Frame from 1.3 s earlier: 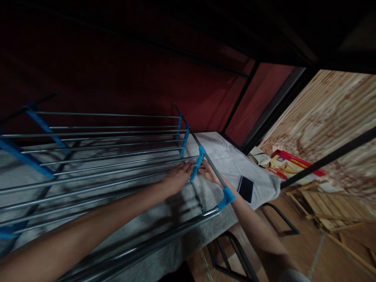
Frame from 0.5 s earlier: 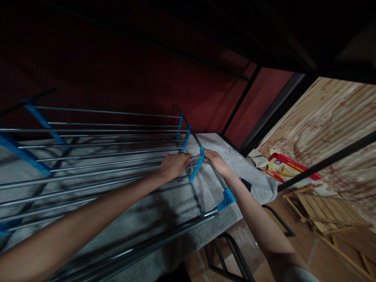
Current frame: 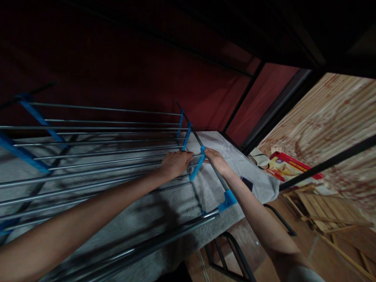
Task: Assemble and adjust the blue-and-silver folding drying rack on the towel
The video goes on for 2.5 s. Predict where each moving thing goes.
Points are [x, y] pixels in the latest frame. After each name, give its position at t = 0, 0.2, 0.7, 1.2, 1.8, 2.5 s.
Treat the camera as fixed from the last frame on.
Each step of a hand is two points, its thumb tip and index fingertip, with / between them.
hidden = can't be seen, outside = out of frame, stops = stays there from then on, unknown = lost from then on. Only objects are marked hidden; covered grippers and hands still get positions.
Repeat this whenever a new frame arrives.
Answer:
left hand: [192, 158]/[192, 159] [191, 158]/[192, 159] [191, 174]/[199, 168] [173, 185]/[177, 179] [178, 180]/[178, 178] [178, 179]/[178, 178]
right hand: [203, 149]/[198, 150] [203, 150]/[198, 150] [208, 150]/[203, 151] [192, 180]/[190, 177] unknown

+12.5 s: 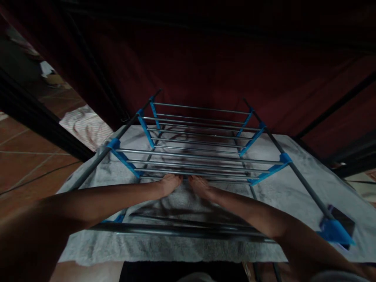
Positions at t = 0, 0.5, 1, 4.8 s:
blue-and-silver drying rack: [197, 161] [199, 161] [189, 160] [191, 182]
left hand: [176, 181]/[182, 181] [106, 145]/[121, 147] [141, 182]/[143, 175] [92, 239]/[95, 231]
right hand: [193, 183]/[186, 178] [183, 182]/[181, 179] [172, 182]/[168, 178] outside

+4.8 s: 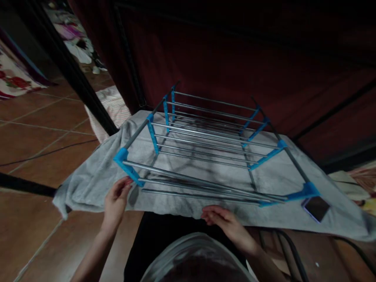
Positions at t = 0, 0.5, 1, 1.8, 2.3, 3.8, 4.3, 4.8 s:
blue-and-silver drying rack: [206, 150] [209, 141] [222, 137] [227, 142] [231, 143] [217, 144] [227, 142] [210, 148]
left hand: [128, 184]/[127, 182] [203, 196]/[223, 191] [226, 183]/[246, 181] [248, 187]/[264, 183] [289, 190]/[298, 186] [291, 193]/[292, 189] [219, 135]/[220, 126] [158, 118]/[153, 122]
right hand: [211, 214]/[204, 214] [241, 201]/[237, 200] [293, 201]/[304, 193] [295, 192]/[300, 180] [297, 192]/[299, 178] [295, 192]/[296, 183] [330, 171]/[335, 153] [189, 138]/[187, 136]

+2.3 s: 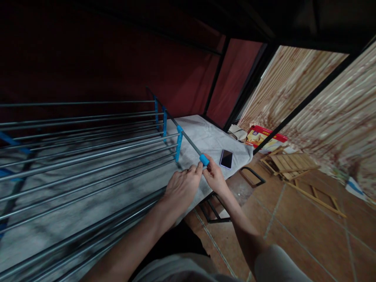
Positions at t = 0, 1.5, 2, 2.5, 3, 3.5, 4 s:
blue-and-silver drying rack: [112, 163] [89, 175] [44, 190] [95, 179] [86, 181] [79, 181] [80, 182]
left hand: [193, 175]/[200, 165] [196, 175]/[198, 169] outside/[16, 168] outside outside outside outside
right hand: [202, 169]/[201, 156] [200, 171]/[201, 160] [203, 146]/[201, 130] [37, 188]/[38, 184] [25, 191]/[35, 187] [9, 190]/[27, 183] [7, 191]/[32, 186]

